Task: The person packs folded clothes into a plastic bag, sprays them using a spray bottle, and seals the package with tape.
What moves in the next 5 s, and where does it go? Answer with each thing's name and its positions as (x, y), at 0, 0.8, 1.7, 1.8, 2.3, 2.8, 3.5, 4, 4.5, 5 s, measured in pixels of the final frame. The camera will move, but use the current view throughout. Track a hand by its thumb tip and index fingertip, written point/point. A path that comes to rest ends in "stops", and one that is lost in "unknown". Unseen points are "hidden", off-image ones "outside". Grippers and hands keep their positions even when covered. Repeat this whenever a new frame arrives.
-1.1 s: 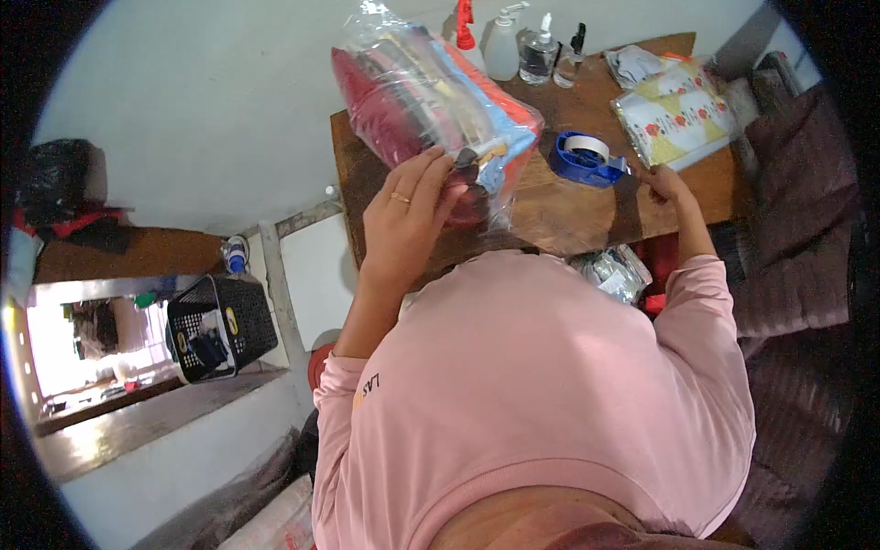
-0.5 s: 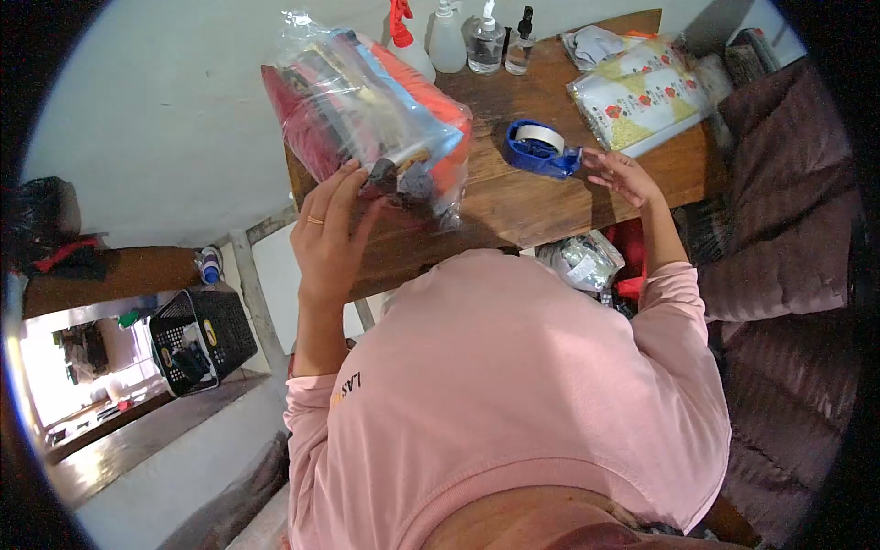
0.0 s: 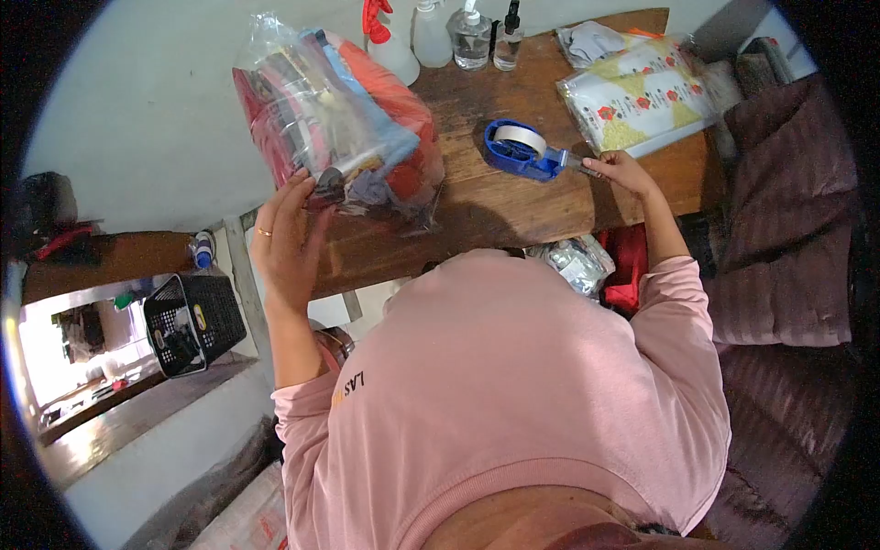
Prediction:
clear plastic bag of folded clothes: (338, 124) (322, 129) (279, 137) (281, 135) (277, 136) (279, 160) (273, 183) (275, 167) (207, 240) (199, 262)
blue tape dispenser: (523, 151) (519, 150) (481, 169) stops
strip of clear tape: (575, 162) (552, 138) (316, 170) (320, 177) hidden hidden hidden hidden hidden hidden
left hand: (324, 209)/(309, 181) (323, 212)/(308, 182) (320, 213)/(300, 196) (321, 210)/(302, 195) (345, 213)/(305, 174) (243, 229)/(179, 216) (213, 257)/(223, 221) (201, 193)/(227, 170) (185, 260)/(187, 234) (253, 289)/(202, 258)
right hand: (585, 162)/(599, 176) (570, 129)/(570, 154) (314, 164)/(334, 194) (323, 169)/(342, 201) (437, 180)/(449, 199) (385, 170)/(381, 158) (332, 97)/(328, 106) (358, 188)/(360, 135) (278, 245)/(243, 249) (251, 271)/(238, 258)

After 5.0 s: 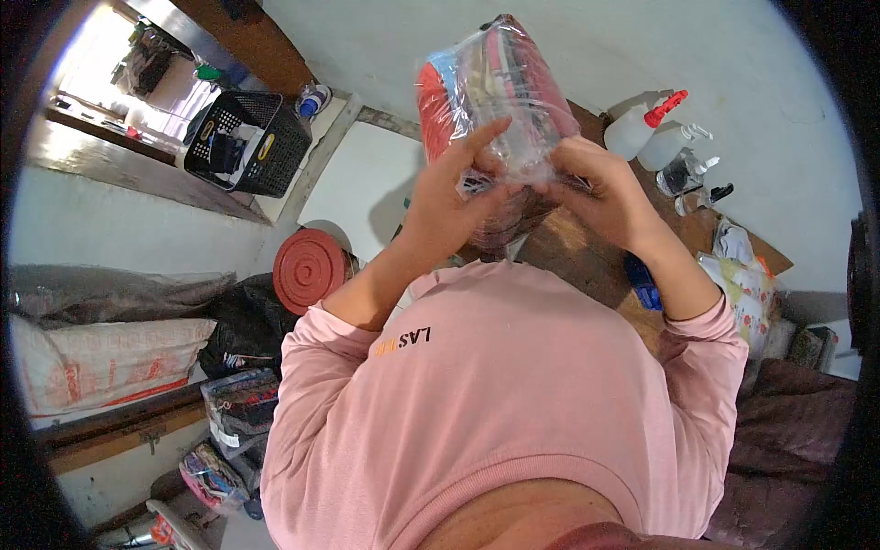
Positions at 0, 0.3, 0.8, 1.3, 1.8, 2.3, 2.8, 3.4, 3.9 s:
clear plastic bag of folded clothes: (495, 126) (493, 127) (488, 114) (488, 114) (492, 115) (495, 112) (501, 108) (535, 116) (538, 110)
left hand: (511, 199)/(500, 126) (507, 178)/(484, 108) (517, 181)/(526, 119) (515, 173)/(516, 148) (517, 197)/(510, 168) (525, 176)/(538, 146) (521, 185)/(511, 175) (542, 189)/(564, 157) (558, 190)/(569, 144)
right hand: (546, 193)/(548, 172) (541, 179)/(542, 158) (530, 186)/(527, 167) (546, 185)/(537, 170) (539, 183)/(541, 173) (554, 188)/(546, 175) (556, 183)/(563, 167) (592, 150)/(602, 161) (616, 107)/(616, 108)

